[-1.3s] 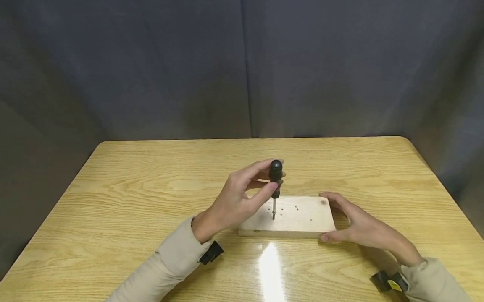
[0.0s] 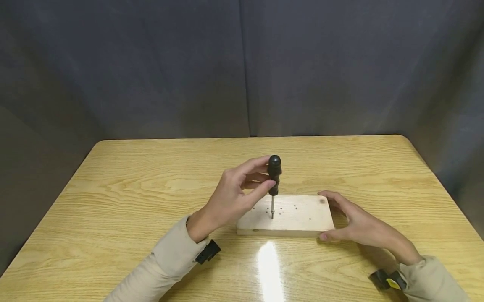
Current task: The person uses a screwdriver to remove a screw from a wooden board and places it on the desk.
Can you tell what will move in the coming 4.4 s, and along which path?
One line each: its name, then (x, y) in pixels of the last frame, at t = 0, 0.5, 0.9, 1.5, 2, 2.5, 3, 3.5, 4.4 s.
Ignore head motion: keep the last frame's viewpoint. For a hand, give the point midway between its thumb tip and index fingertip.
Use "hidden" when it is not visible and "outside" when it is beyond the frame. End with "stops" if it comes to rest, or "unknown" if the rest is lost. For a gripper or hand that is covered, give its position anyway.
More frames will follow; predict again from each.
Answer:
black-handled screwdriver: (274, 183) (273, 182) (274, 182) (272, 182) (273, 184) (272, 185) (270, 183) (259, 177) (241, 170)
left hand: (275, 171) (276, 169) (277, 171) (274, 171) (276, 169) (276, 175) (274, 174) (260, 170) (240, 168)
right hand: (315, 209) (316, 209) (316, 209) (315, 209) (315, 209) (315, 210) (316, 209) (314, 206) (277, 206)

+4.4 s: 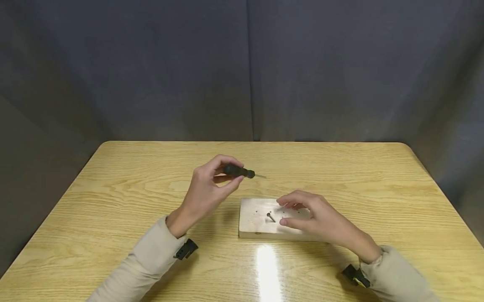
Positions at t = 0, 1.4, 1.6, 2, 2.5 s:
black-handled screwdriver: (244, 173) (236, 171) (234, 171) (233, 169) (235, 166)
small metal screw: (271, 217) (280, 209) (286, 204) (304, 191) (316, 182)
left hand: (243, 171) (235, 171) (234, 170) (231, 168) (234, 166)
right hand: (279, 209) (277, 208) (283, 202) (299, 190) (311, 183)

